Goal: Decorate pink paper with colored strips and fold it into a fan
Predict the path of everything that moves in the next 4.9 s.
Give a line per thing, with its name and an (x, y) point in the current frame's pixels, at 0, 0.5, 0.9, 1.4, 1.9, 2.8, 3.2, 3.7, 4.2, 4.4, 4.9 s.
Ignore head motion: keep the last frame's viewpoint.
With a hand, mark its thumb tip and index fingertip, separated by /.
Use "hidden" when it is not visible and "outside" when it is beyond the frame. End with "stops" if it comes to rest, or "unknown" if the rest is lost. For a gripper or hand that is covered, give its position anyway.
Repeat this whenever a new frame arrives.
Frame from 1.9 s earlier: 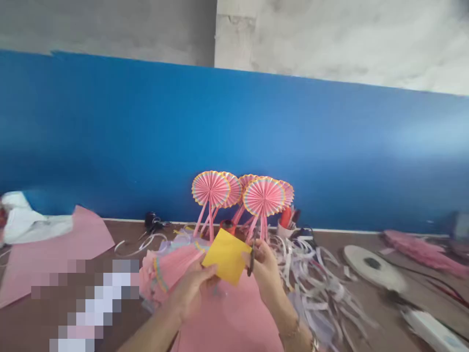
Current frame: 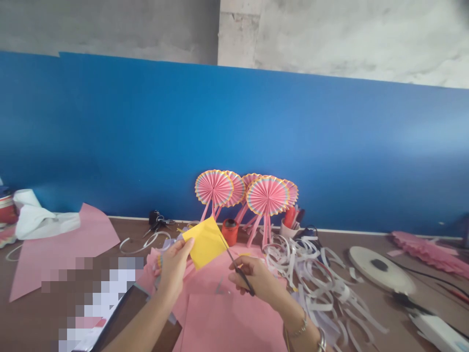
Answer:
yellow paper sheet: (205, 242) (206, 243) (206, 243) (206, 243) (206, 243) (207, 245) (212, 250) (214, 251) stops
left hand: (195, 239)/(197, 239) (197, 239)/(198, 239) (196, 240)/(197, 241) (196, 240)/(198, 240) (197, 240)/(198, 240) (198, 241)/(198, 243) (204, 245)/(204, 249) (207, 246)/(207, 250) stops

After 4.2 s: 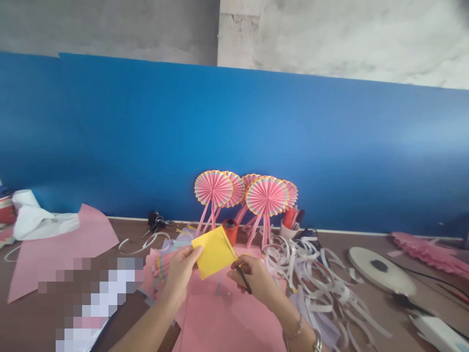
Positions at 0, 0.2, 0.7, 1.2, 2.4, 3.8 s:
black-handled scissors: (237, 266) (237, 266) (238, 266) (242, 268) (232, 274) (235, 273)
right hand: (230, 274)/(233, 272) (230, 275)/(233, 272) (230, 274)/(234, 271) (229, 273)/(235, 269) (227, 286)/(226, 282) (227, 283)/(230, 285)

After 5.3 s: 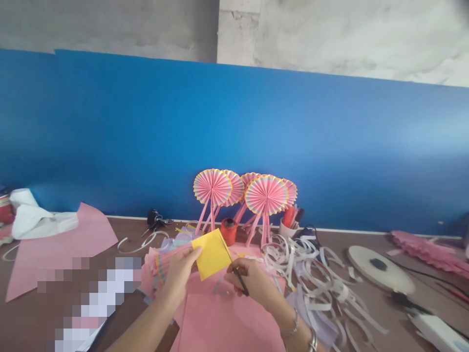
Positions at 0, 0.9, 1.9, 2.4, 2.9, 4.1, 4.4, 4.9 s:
yellow paper sheet: (212, 253) (214, 255) (216, 260) (203, 247) hidden (204, 248) stops
left hand: (205, 248)/(207, 250) (207, 249)/(209, 254) (209, 252)/(210, 257) (197, 242)/(197, 247) unknown
right hand: (226, 277)/(228, 279) (228, 278)/(228, 274) (226, 274)/(230, 276) (223, 284)/(224, 284) (221, 286)/(223, 286) (222, 284)/(223, 285) stops

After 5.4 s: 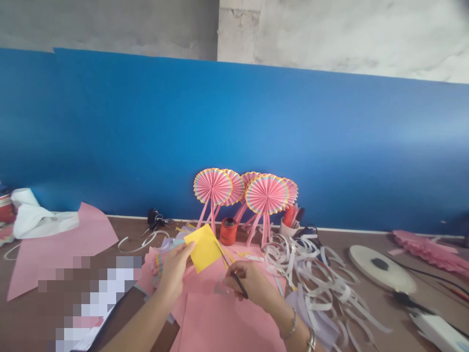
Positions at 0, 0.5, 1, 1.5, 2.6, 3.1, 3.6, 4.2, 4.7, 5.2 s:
yellow paper sheet: (203, 247) (204, 249) (206, 250) (212, 256) (211, 255) (214, 259) (216, 261) (201, 246) stops
left hand: (198, 244)/(197, 245) (198, 244)/(198, 244) (201, 246)/(200, 247) (207, 249)/(208, 251) (206, 249)/(207, 251) (209, 251)/(212, 255) (212, 253)/(214, 257) (196, 242)/(196, 243) (200, 243)/(199, 245) (200, 244)/(200, 246)
right hand: (228, 284)/(228, 285) (226, 282)/(226, 282) (225, 281)/(225, 283) (220, 279)/(226, 278) (225, 278)/(228, 279) (222, 277)/(227, 278) (223, 276)/(229, 277) (220, 286)/(222, 282) stops

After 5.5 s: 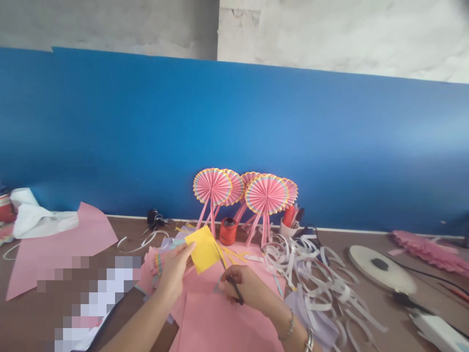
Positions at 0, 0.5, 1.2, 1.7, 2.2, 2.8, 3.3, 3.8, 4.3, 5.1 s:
yellow paper sheet: (203, 249) (202, 250) (202, 250) (202, 249) (202, 248) (209, 255) (209, 255) (213, 259) (214, 261) (215, 263)
left hand: (199, 244)/(199, 245) (199, 244)/(199, 246) (198, 244)/(198, 245) (198, 244)/(197, 244) (198, 244)/(196, 244) (206, 247)/(207, 248) (206, 247)/(207, 248) (208, 250)/(211, 252) (210, 251)/(212, 254) (212, 254)/(214, 257)
right hand: (218, 288)/(221, 287) (218, 289)/(221, 286) (220, 286)/(223, 287) (224, 287)/(225, 286) (228, 287)/(227, 285) (225, 285)/(226, 281) (228, 284)/(227, 281) stops

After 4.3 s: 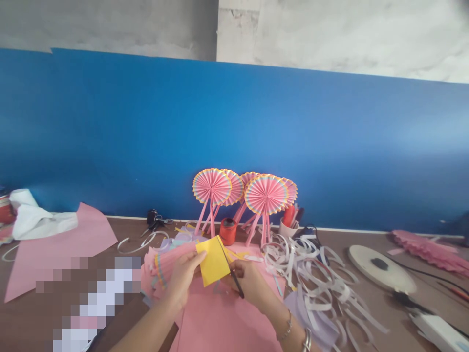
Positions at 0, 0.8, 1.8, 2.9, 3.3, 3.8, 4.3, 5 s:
yellow paper sheet: (213, 261) (214, 263) (201, 253) stops
black-handled scissors: (232, 271) (232, 271) (268, 273) (274, 275) stops
thin yellow paper strip: hidden hidden hidden hidden hidden (225, 274) (206, 291) (206, 294)
left hand: (210, 252)/(212, 254) (211, 255)/(213, 258) (185, 263)/(194, 238) (214, 279)/(227, 278) (215, 273)/(223, 262) (214, 266)/(211, 273) (187, 287)/(187, 295) (186, 289)/(186, 298)
right hand: (225, 283)/(227, 281) (228, 282)/(227, 280) (273, 275)/(271, 267) (245, 269)/(242, 273) (262, 267)/(253, 263) (244, 276)/(239, 279) (223, 287)/(217, 289) (224, 291)/(219, 293)

